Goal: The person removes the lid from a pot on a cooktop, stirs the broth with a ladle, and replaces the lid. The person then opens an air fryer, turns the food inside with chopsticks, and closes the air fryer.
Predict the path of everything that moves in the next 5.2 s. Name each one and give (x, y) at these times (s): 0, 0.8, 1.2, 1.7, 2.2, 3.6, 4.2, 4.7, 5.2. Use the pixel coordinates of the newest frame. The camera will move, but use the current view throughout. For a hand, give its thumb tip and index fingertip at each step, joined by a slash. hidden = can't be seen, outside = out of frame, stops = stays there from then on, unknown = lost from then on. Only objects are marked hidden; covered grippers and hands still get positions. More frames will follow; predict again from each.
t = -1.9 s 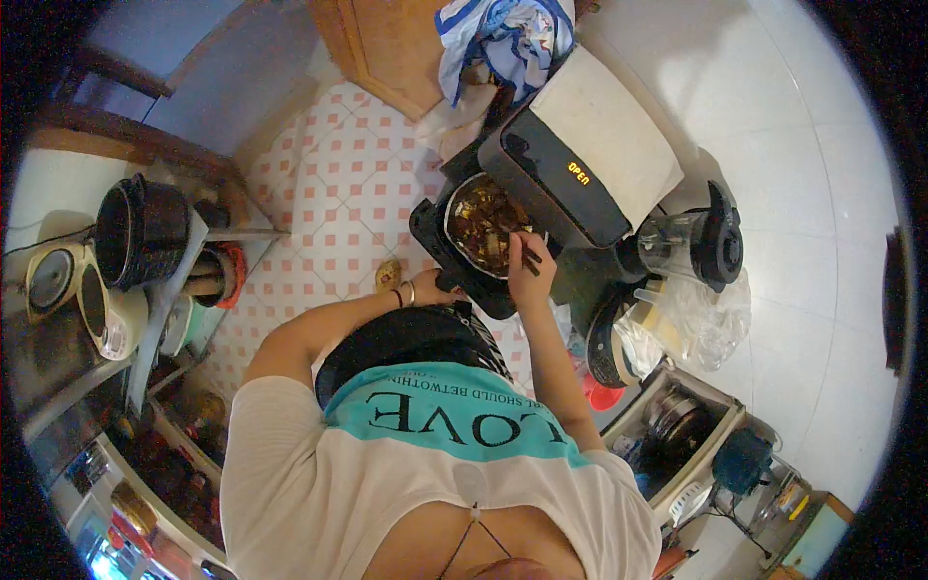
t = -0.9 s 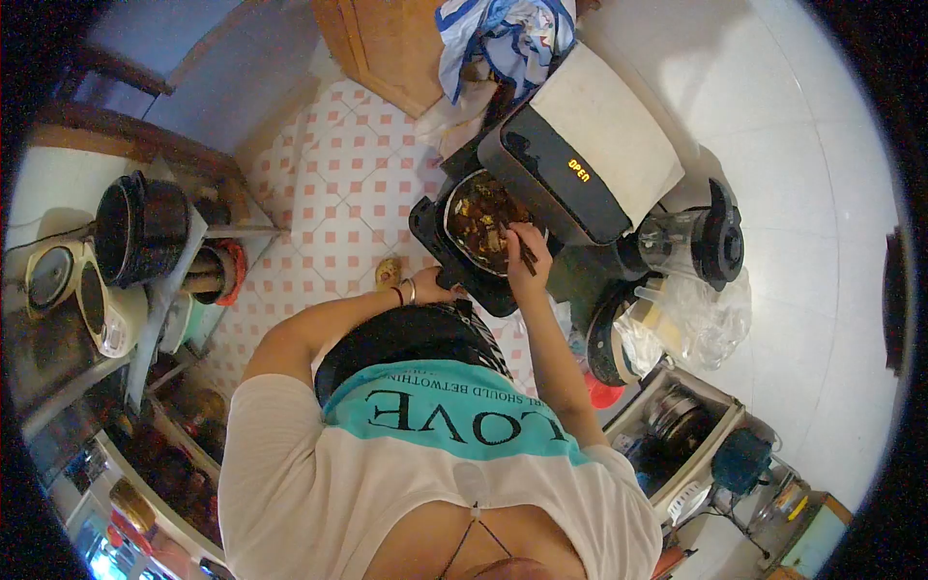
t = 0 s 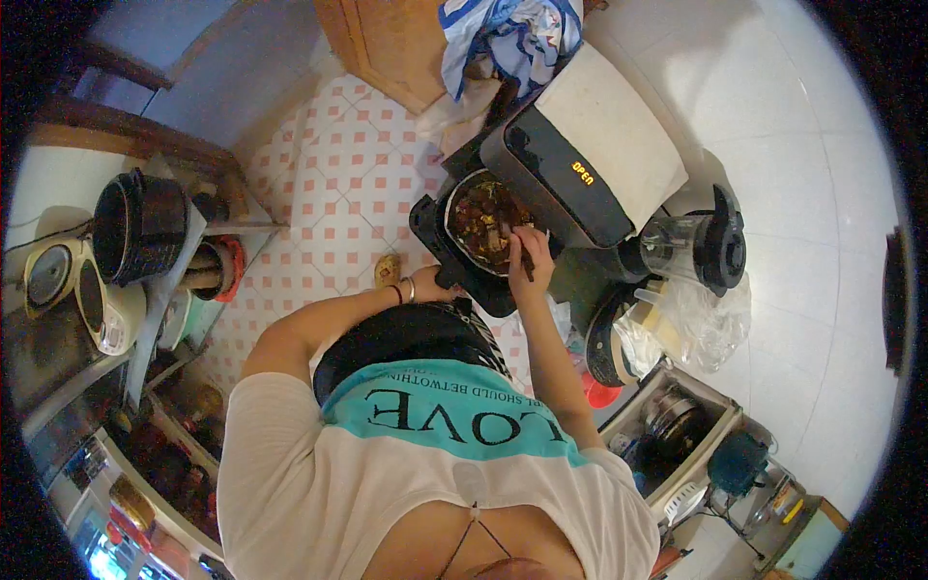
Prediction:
dark wooden chopsticks: (516, 244) (528, 244) (527, 245) (547, 275) (587, 302) (465, 194) (464, 198) (476, 198) (487, 203)
black air fryer basket: (467, 244) (467, 242) (468, 243) (480, 236) (507, 216) (522, 202) stops
left hand: (458, 298)/(459, 281) (454, 298)/(449, 275) (460, 298)/(450, 277) (468, 291)/(458, 271) (497, 250)/(492, 239) (501, 241)/(517, 231) (481, 228)/(497, 232) (495, 254)/(507, 253) (494, 268)/(510, 262)
right hand: (515, 238)/(516, 231) (532, 234)/(533, 228) (525, 237)/(528, 230) (549, 261)/(546, 256) (618, 328)/(606, 321) (548, 235)/(525, 227) (546, 269)/(521, 258) (498, 284)/(487, 286) (493, 286)/(479, 303)

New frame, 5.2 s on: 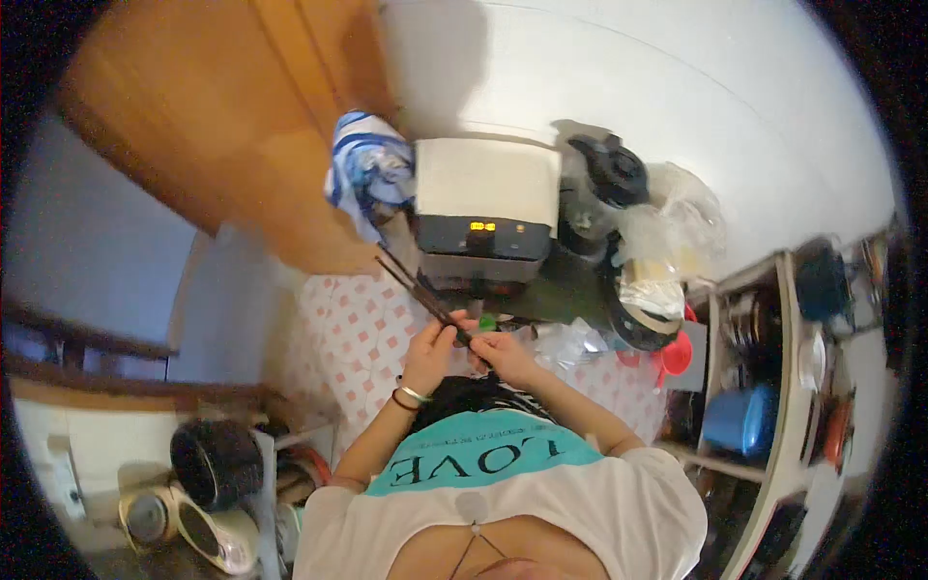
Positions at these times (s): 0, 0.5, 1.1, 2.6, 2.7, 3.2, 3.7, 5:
dark wooden chopsticks: (426, 297) (529, 344) (717, 410) (824, 367) (823, 367) (819, 375) stops
left hand: (451, 330)/(462, 320) (544, 373)/(556, 364) (707, 449)/(706, 448) (781, 389)/(780, 385) (776, 393)/(775, 391) (785, 411)/(784, 407) (778, 419)/(777, 414) (644, 452)/(636, 451)
right hand: (472, 344)/(474, 361) (541, 397)/(531, 408) (705, 461)/(697, 460) (817, 398)/(824, 388) (816, 398)/(825, 388) (819, 419)/(828, 413) (804, 434)/(808, 428) (757, 430)/(755, 424)

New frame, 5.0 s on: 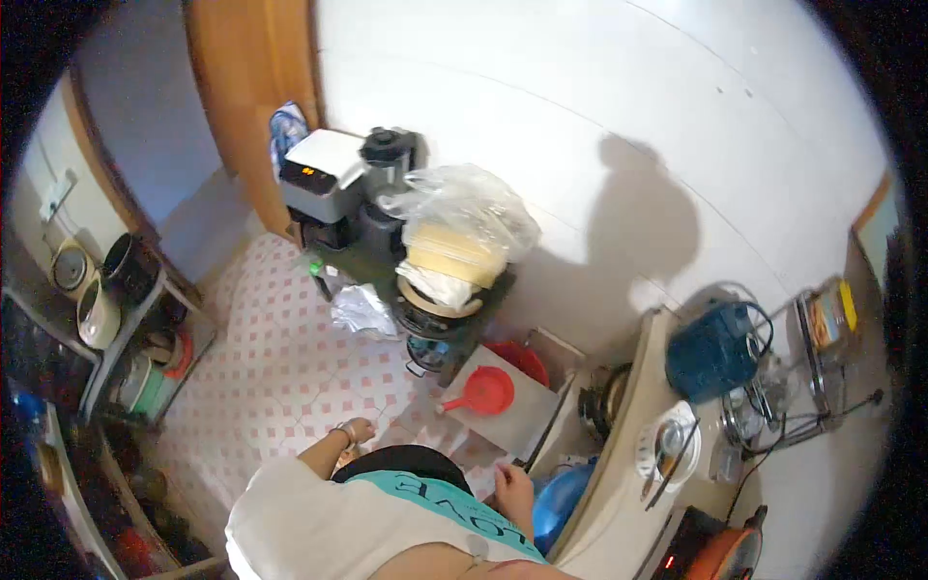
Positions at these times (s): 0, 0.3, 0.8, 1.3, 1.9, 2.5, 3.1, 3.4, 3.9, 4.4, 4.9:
dark wooden chopsticks: (673, 464) (673, 464) (673, 464) (673, 464) (673, 464) (673, 464) (673, 464) (679, 458) (713, 491) (260, 212) (229, 199)
left hand: (372, 438)/(369, 437) (276, 459)/(276, 461) (253, 454)/(255, 459) (217, 379)/(217, 384) (230, 279)/(229, 282) (282, 245)/(285, 243) (313, 307)/(313, 308) (340, 330)/(343, 330) (324, 315)/(321, 315) (250, 205)/(259, 208) (229, 190)/(235, 190)
right hand: (499, 474)/(503, 466) (364, 437)/(366, 425) (278, 373)/(282, 366) (266, 276)/(268, 274) (260, 242)/(270, 243) (275, 296)/(287, 302) (591, 510)/(590, 521) (665, 503)/(666, 505) (658, 532)/(663, 531) (271, 227)/(273, 228) (244, 195)/(241, 194)

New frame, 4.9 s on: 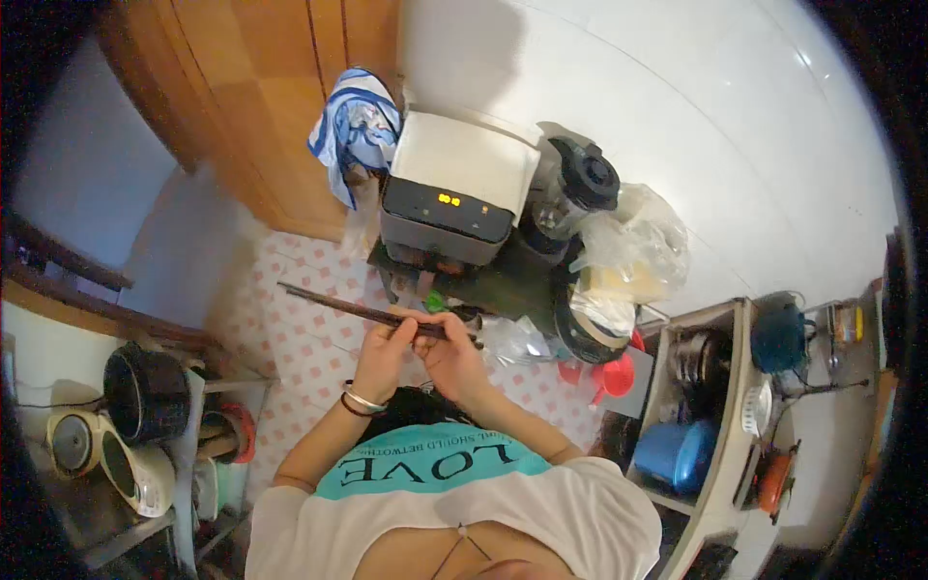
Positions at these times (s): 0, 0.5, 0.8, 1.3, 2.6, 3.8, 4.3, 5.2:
dark wooden chopsticks: (374, 315) (365, 231) (297, 178) (301, 100) (314, 127) (551, 204) (563, 258) (521, 231)
blue and white cloth: (355, 128) (355, 128) (355, 128) (358, 115) (345, 110) (355, 132) stops
left hand: (413, 323)/(424, 317) (393, 233)/(411, 238) (333, 179)/(341, 187) (316, 94)/(326, 88) (295, 137)/(314, 135) (509, 168)/(512, 149) (507, 179)/(509, 154) unknown
right hand: (453, 323)/(435, 318) (455, 293)/(450, 275) (529, 282)/(526, 282) (368, 105)/(384, 89) (331, 120)/(344, 125) (598, 261)/(582, 245) (595, 307)/(583, 292) (564, 275)/(551, 263)

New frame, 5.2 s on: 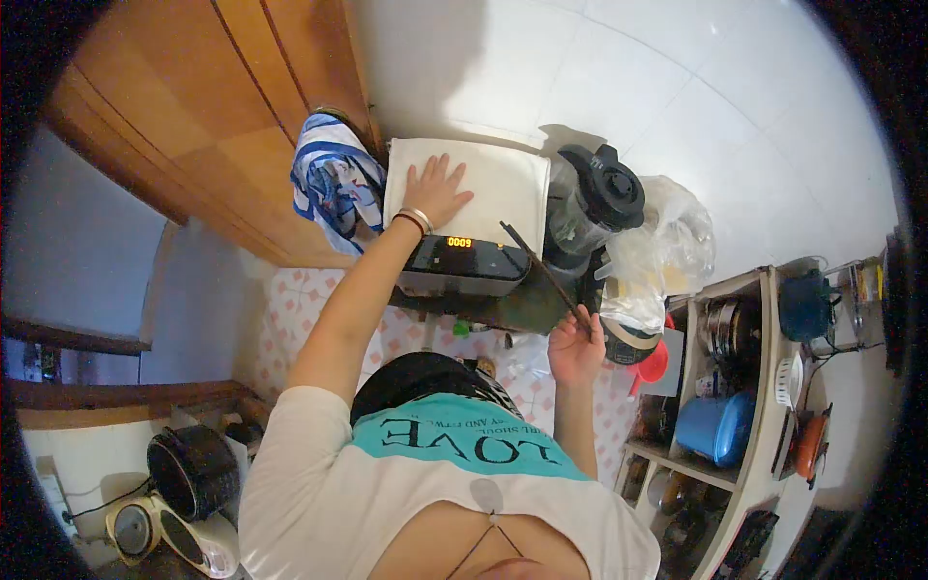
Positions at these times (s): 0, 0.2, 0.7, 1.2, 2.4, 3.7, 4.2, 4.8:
dark wooden chopsticks: (547, 275) (548, 280) (561, 306) (529, 264) (582, 253) (503, 190) (488, 186) (503, 209)
right hand: (597, 317)/(583, 309) (597, 321)/(582, 313) (593, 319)/(583, 316) (592, 284)/(578, 292) (631, 286)/(625, 292) (550, 197)/(542, 199) (539, 188)/(535, 192) (573, 227)/(565, 230)

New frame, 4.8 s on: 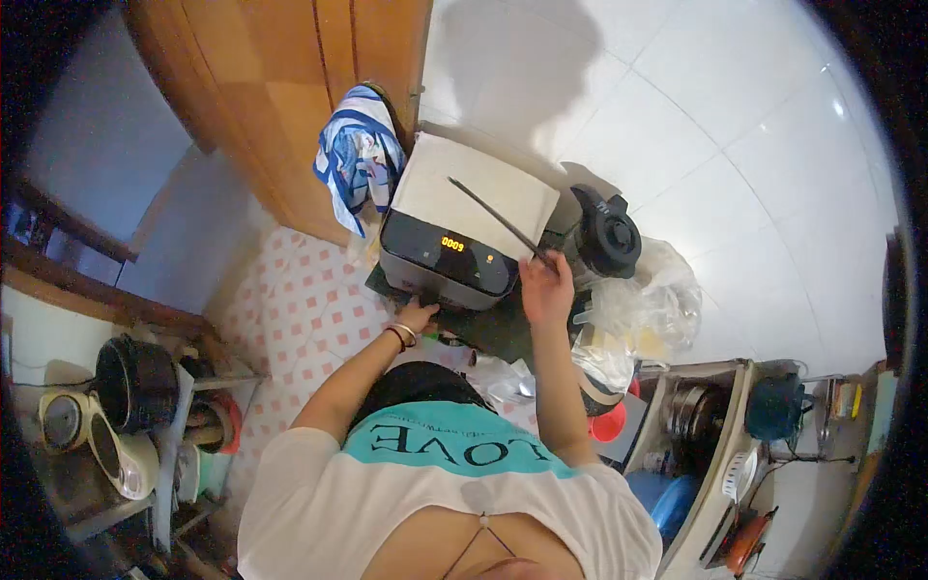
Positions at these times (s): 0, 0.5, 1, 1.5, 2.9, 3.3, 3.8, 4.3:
dark wooden chopsticks: (502, 222) (518, 313) (518, 327) (514, 325) (539, 334) (566, 341) (577, 349) (572, 350)
left hand: (435, 307)/(428, 302) (442, 306)/(434, 303) (436, 314)/(427, 314) (438, 310)/(430, 315) stops
right hand: (562, 258)/(554, 258) (558, 358)/(551, 358) (558, 365)/(549, 365) (553, 362)/(545, 363) (572, 373)/(560, 376) (597, 380)/(589, 381) stops

